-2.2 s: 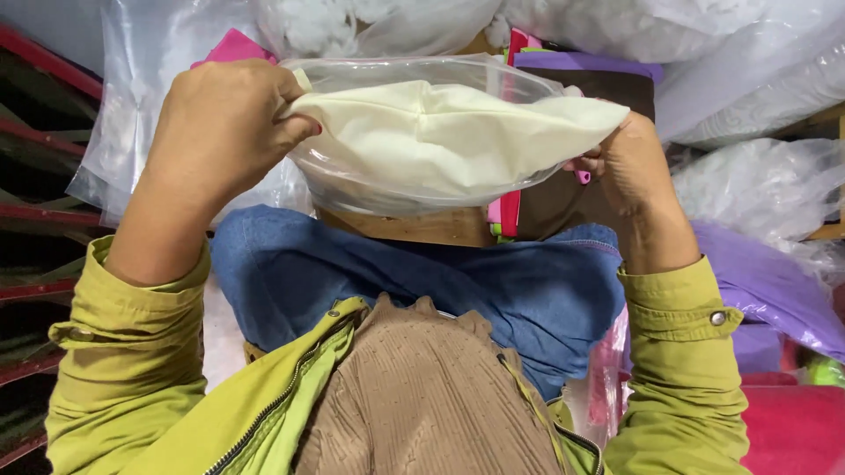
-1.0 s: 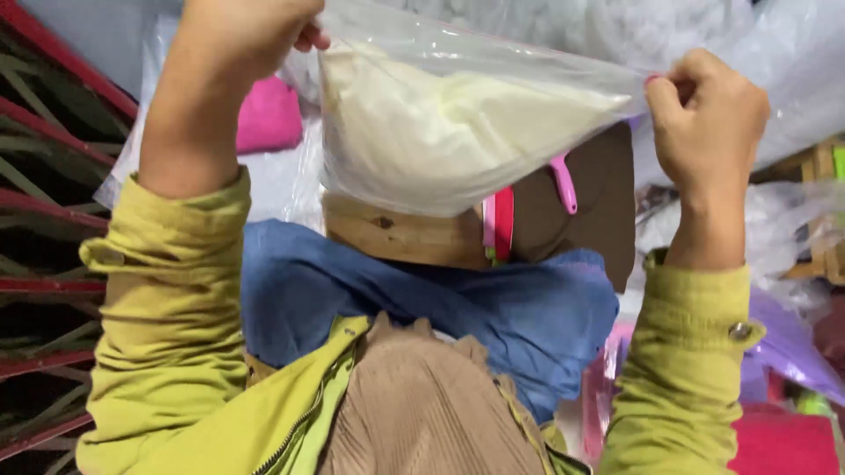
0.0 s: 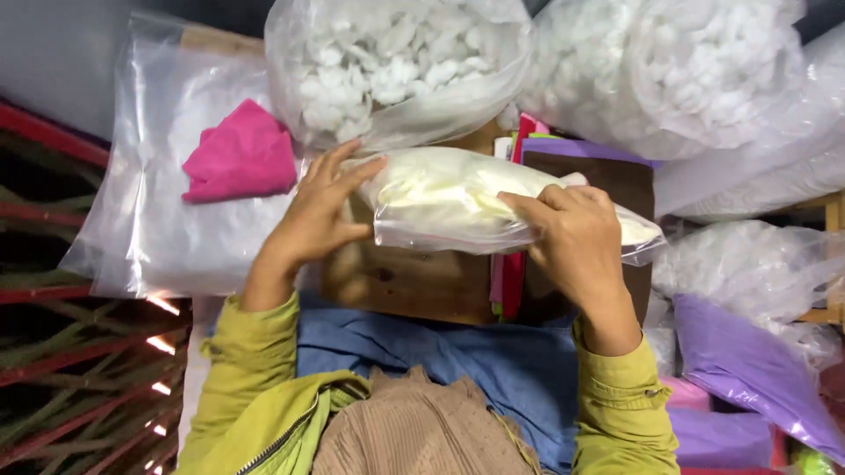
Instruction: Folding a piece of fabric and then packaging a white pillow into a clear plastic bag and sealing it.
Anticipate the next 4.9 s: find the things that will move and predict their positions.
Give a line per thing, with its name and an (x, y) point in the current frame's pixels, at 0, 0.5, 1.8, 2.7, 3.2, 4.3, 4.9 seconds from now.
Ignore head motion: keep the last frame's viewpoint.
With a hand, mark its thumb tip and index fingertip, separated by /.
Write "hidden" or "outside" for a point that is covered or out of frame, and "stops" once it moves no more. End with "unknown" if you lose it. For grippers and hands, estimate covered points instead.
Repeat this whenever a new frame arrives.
cream white pillow: (475, 198) (450, 220) (425, 218) (418, 233) (419, 235) (411, 207) (416, 214)
clear plastic zip bag: (478, 205) (447, 234) (423, 231) (417, 245) (419, 247) (411, 220) (416, 225)
left hand: (376, 242)/(379, 163) (359, 261)/(357, 262) (399, 209)/(411, 182) (419, 183)/(400, 157) (417, 183)/(401, 149) (420, 199)/(407, 168) (425, 161)/(408, 124)
right hand: (520, 227)/(507, 200) (488, 321)/(467, 318) (446, 215)/(438, 194) (439, 167)/(466, 148) (444, 167)/(466, 140) (430, 196)/(446, 171) (447, 146)/(467, 119)

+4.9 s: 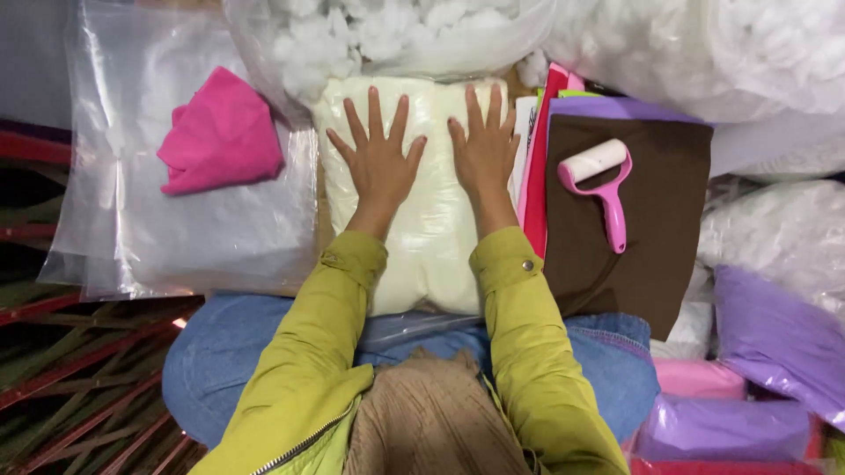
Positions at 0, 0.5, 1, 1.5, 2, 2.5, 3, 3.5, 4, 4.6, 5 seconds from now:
cream white pillow: (420, 195) (418, 193) (411, 181) (415, 202) (412, 201) (412, 196) (409, 190) (457, 236) (459, 248) (488, 227) (488, 348)
clear plastic zip bag: (420, 207) (419, 205) (411, 190) (416, 214) (412, 210) (413, 207) (410, 197) (457, 254) (459, 262) (487, 237) (488, 348)
left hand: (427, 138)/(407, 97) (427, 184)/(408, 144) (419, 244)/(405, 203) (417, 185)/(394, 143) (408, 147)/(390, 108) (409, 211)/(390, 171) (428, 303)/(404, 245) (364, 268)/(363, 229) (396, 258)/(406, 244) (408, 189)/(408, 194) (423, 257)/(392, 257)
right hand: (451, 120)/(473, 88) (434, 175)/(454, 143) (425, 229)/(449, 194) (432, 188)/(458, 153) (439, 136)/(464, 103) (432, 206)/(452, 170) (471, 280)/(452, 244) (543, 264)/(565, 206) (540, 282)/(559, 255) (544, 255)/(580, 216) (650, 307)/(659, 270)

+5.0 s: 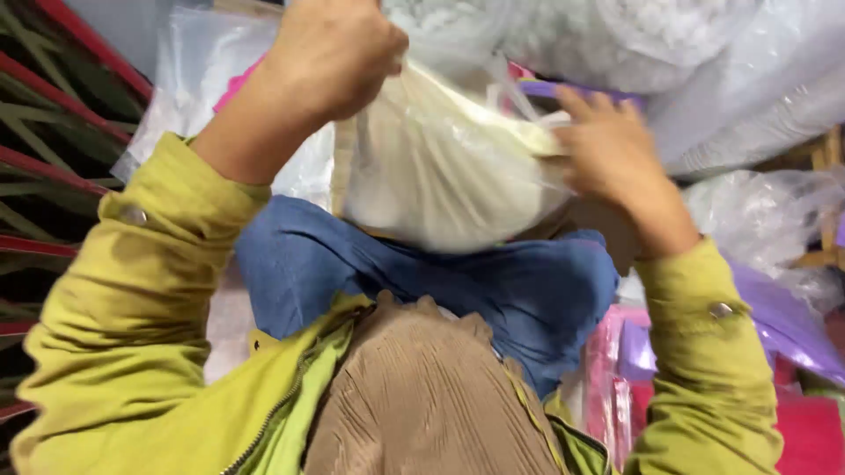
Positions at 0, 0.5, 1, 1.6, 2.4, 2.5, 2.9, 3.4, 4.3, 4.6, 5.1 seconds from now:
cream white pillow: (449, 161) (478, 97) (439, 114) (428, 84) (452, 181) (440, 181) (465, 172) (452, 165) (449, 171) (464, 158) (466, 148)
clear plastic zip bag: (449, 161) (478, 100) (439, 109) (429, 71) (452, 181) (440, 183) (465, 173) (451, 175) (449, 171) (464, 156) (467, 142)
left hand: (393, 50)/(373, 51) (383, 48)/(372, 45) (302, 14)/(324, 11) (389, 39)/outside (430, 158)/(430, 151) (427, 131)/(432, 120) (379, 132)/(371, 120) (348, 123)/(353, 104) (319, 124)/(341, 115) (308, 122)/(344, 90) (322, 118)/(358, 89)
right hand: (568, 125)/(568, 90) (618, 87)/(635, 79) (591, 108)/(574, 89) (502, 108)/(494, 87) (538, 193)/(529, 172) (549, 180)/(545, 169) (596, 163)/(597, 151) (575, 139)/(581, 137) (593, 167)/(578, 162) (634, 142)/(620, 133) (627, 132)/(634, 121)

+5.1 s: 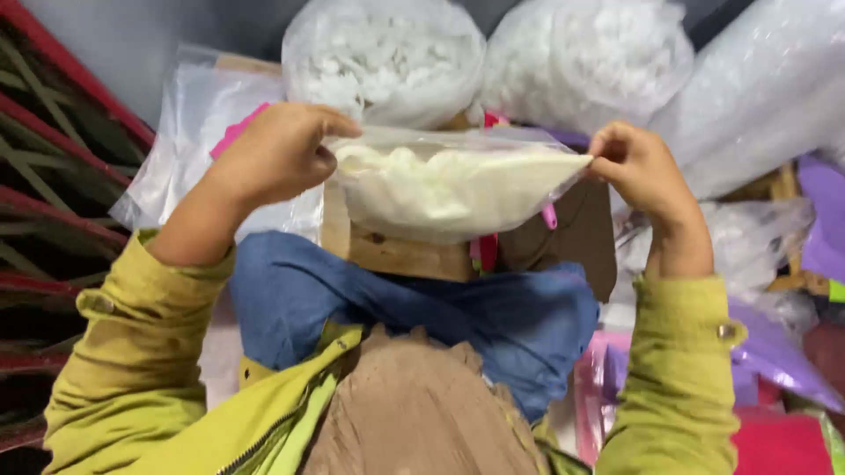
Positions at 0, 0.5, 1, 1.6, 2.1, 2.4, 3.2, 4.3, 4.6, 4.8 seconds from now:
cream white pillow: (449, 187) (445, 196) (448, 205) (407, 199) (444, 185) (435, 126) (447, 107) (458, 122) stops
clear plastic zip bag: (449, 182) (445, 184) (448, 191) (407, 195) (447, 177) (437, 116) (450, 110) (460, 125) stops
left hand: (316, 165)/(349, 138) (319, 156)/(349, 134) (369, 176)/(368, 170) (331, 162)/(343, 153) (332, 117)/(314, 114) (334, 52)/outside (415, 124)/(417, 115) (415, 147)/(418, 134) stops
right hand: (592, 169)/(597, 158) (570, 196)/(563, 168) (543, 201)/(552, 193) (519, 208)/(525, 208) (564, 188)/(570, 175) (579, 114)/(592, 107) (449, 145)/(458, 135) (448, 155)/(451, 148) stops

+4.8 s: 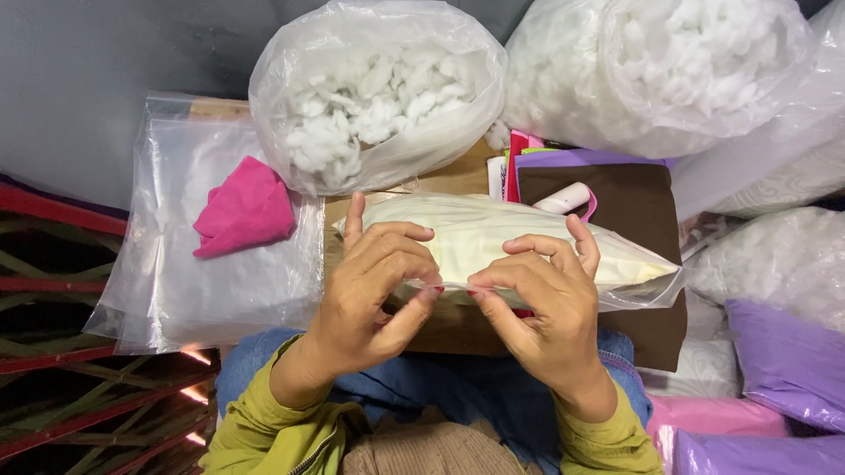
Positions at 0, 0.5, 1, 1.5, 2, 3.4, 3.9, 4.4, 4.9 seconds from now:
cream white pillow: (488, 244) (486, 243) (485, 243) (483, 245) (475, 248) (421, 237) (382, 232) (357, 231) (345, 233)
clear plastic zip bag: (492, 249) (490, 248) (489, 248) (487, 250) (479, 252) (416, 240) (371, 235) (344, 234) (332, 237)
left hand: (434, 292)/(431, 287) (441, 296)/(437, 292) (432, 293)/(432, 291) (417, 280)/(421, 267) (415, 272)/(418, 265) (409, 252)/(409, 248) (415, 242)/(414, 233) (429, 251)/(429, 235) (425, 249)/(425, 250)
right hand: (474, 292)/(478, 288) (468, 292)/(471, 288) (469, 291)/(476, 278) (457, 281)/(455, 275) (460, 275)/(462, 263) (483, 259)/(489, 244) (500, 252)/(507, 243) (499, 259)/(523, 252) (514, 270)/(550, 252)

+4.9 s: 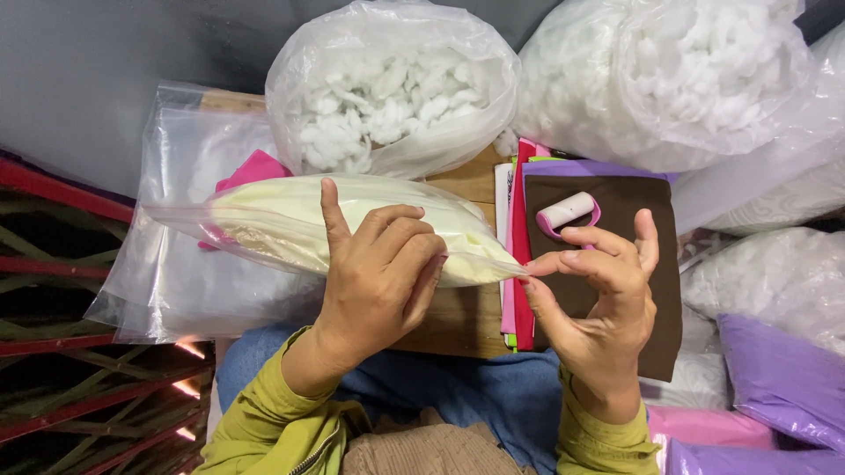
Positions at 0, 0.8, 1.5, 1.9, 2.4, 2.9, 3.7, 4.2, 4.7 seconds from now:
cream white pillow: (363, 228) (346, 237) (354, 238) (360, 236) (369, 235) (382, 233) (407, 232) (423, 235) (436, 236)
clear plastic zip bag: (350, 231) (336, 240) (343, 240) (349, 239) (358, 238) (372, 236) (400, 235) (419, 238) (435, 238)
left hand: (441, 249)/(441, 250) (471, 273)/(469, 272) (461, 267)/(459, 264) (458, 266)/(457, 259) (454, 262)/(451, 262) (454, 255)/(450, 262) (443, 246)/(441, 244) stops
right hand: (527, 274)/(568, 259) (510, 279)/(544, 292) (508, 272)/(536, 283) (513, 269)/(537, 278) (515, 266)/(538, 264) (513, 262)/(536, 257) (517, 256)/(532, 245) (510, 258)/(523, 239) (508, 259)/(518, 248)

